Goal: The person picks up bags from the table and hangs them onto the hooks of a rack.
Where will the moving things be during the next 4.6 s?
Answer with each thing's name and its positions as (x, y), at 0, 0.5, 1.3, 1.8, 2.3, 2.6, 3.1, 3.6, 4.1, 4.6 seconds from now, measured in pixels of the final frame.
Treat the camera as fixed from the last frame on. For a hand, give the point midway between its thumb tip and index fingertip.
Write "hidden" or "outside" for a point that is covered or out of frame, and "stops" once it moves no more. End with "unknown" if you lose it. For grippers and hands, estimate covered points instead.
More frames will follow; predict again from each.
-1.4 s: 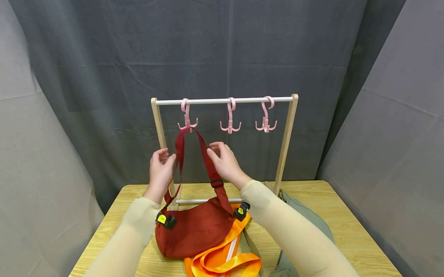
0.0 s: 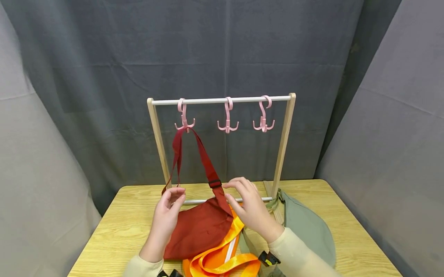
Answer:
left hand: (193, 191) (199, 204) (214, 218) (225, 238) (222, 247) (221, 250) (216, 253) (213, 251) (220, 253) (226, 258)
right hand: (231, 190) (239, 199) (236, 214) (234, 224) (234, 235) (235, 239) (236, 242) (237, 241) (237, 239) (232, 245)

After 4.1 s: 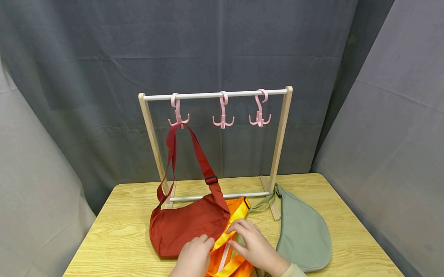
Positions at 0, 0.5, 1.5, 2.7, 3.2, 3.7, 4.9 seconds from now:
left hand: (217, 250) (224, 254) (227, 254) (225, 247) (226, 242) (226, 236) (224, 225)
right hand: (234, 235) (229, 241) (231, 246) (231, 238) (229, 238) (233, 229) (238, 216)

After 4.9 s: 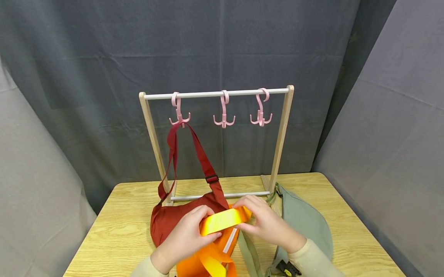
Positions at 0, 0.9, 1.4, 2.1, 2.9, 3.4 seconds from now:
orange waist bag: (214, 252) (212, 252) (212, 252) (210, 255) (205, 256) (206, 254)
left hand: (225, 225) (220, 209) (216, 201) (214, 184) (211, 163) (209, 155)
right hand: (239, 216) (242, 204) (243, 192) (243, 176) (241, 158) (240, 150)

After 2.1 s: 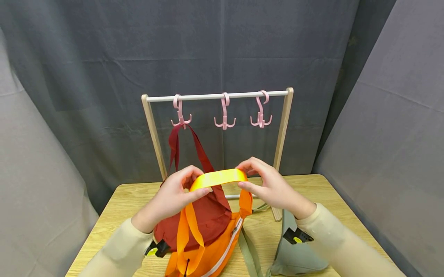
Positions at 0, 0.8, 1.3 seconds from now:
left hand: (215, 185) (212, 164) (209, 156)
right hand: (243, 177) (241, 159) (240, 151)

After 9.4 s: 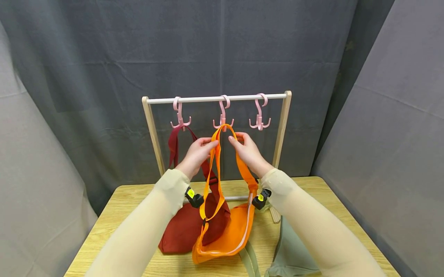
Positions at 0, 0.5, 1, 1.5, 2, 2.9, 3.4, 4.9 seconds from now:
left hand: (223, 140) (218, 141) (214, 146) (218, 163) (218, 178) (209, 201) (210, 211) (243, 240)
right hand: (238, 136) (244, 139) (246, 142) (249, 152) (251, 168) (264, 201) (263, 212) (258, 234)

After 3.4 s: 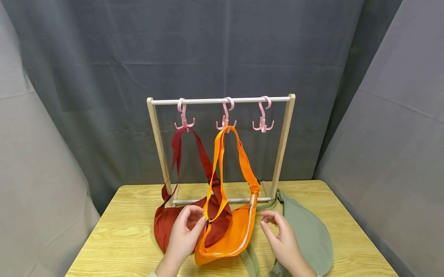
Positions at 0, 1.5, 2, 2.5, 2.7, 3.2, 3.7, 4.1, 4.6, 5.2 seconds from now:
left hand: (213, 212) (245, 242) (248, 247) (250, 250) stops
right hand: (265, 215) (259, 237) (256, 243) (255, 249) (255, 251) (254, 253) (257, 253) (259, 251) (261, 245) (261, 236)

